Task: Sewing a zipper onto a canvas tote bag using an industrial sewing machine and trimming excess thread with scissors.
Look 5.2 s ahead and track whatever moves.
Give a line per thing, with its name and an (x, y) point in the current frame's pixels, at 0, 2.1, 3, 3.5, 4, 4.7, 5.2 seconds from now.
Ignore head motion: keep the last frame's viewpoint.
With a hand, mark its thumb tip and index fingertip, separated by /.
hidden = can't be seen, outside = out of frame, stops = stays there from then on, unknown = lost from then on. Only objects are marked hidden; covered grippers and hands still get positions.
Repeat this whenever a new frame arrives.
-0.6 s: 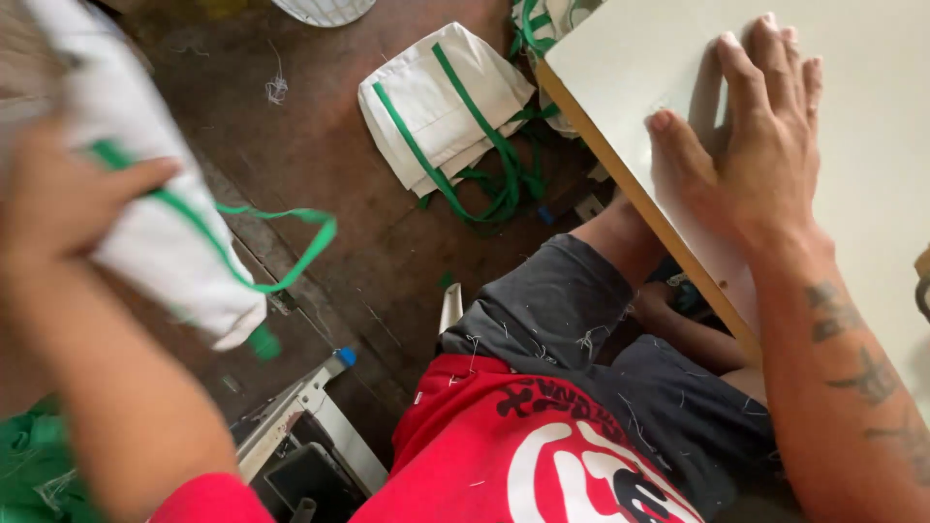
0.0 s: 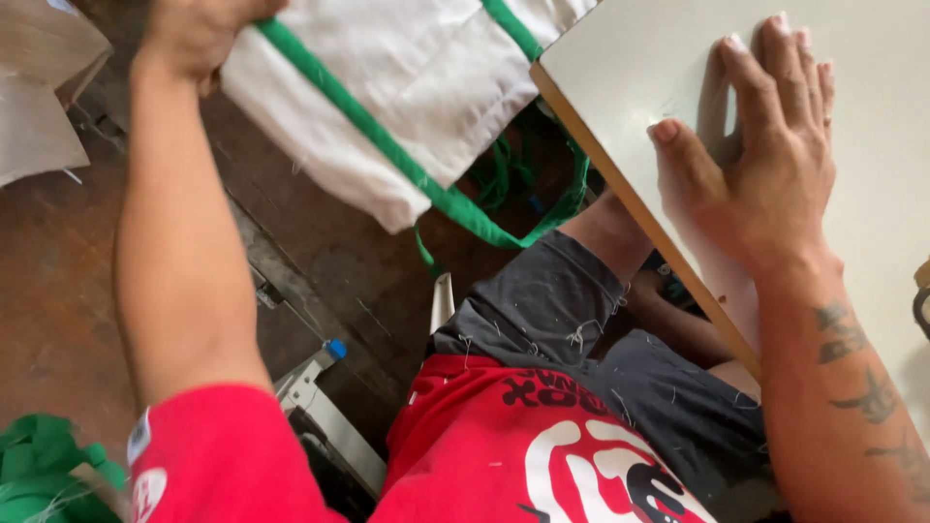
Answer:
white canvas tote bag with green handles: (400, 94) (486, 486) hidden hidden hidden hidden hidden
white canvas tote bag with green handles and cream zipper: hidden outside (738, 243) (761, 256) (779, 212) (769, 216) (829, 164)
large metal scissors with dark handles: hidden hidden hidden (802, 504) (709, 430) (851, 408) hidden
right hand: (661, 130)/(728, 44) outside/(537, 285) unknown

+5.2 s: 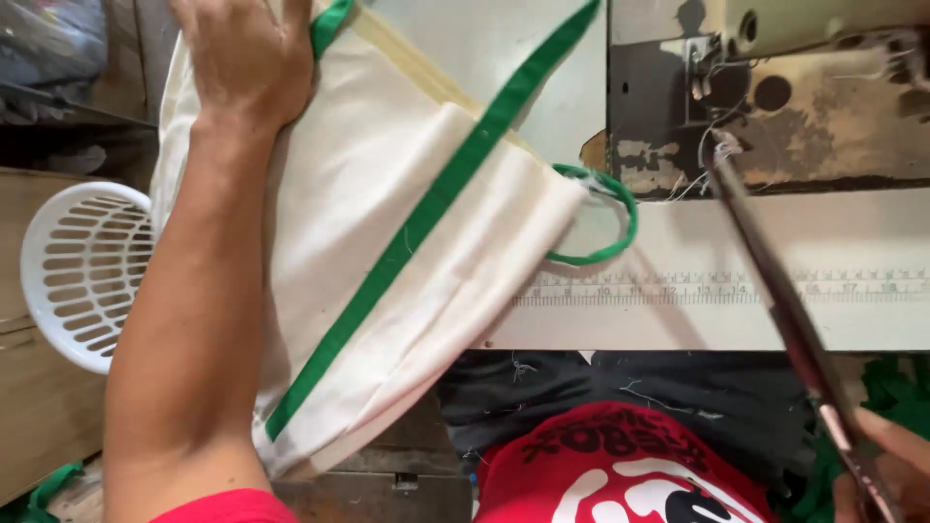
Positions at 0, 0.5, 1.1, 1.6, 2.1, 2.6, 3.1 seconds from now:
white canvas tote bag with green handles and cream zipper: (414, 293) (385, 246) (381, 247) (370, 243) (480, 357) (616, 498) (623, 459)
large metal scissors with dark handles: hidden hidden (737, 431) (923, 368) outside outside outside

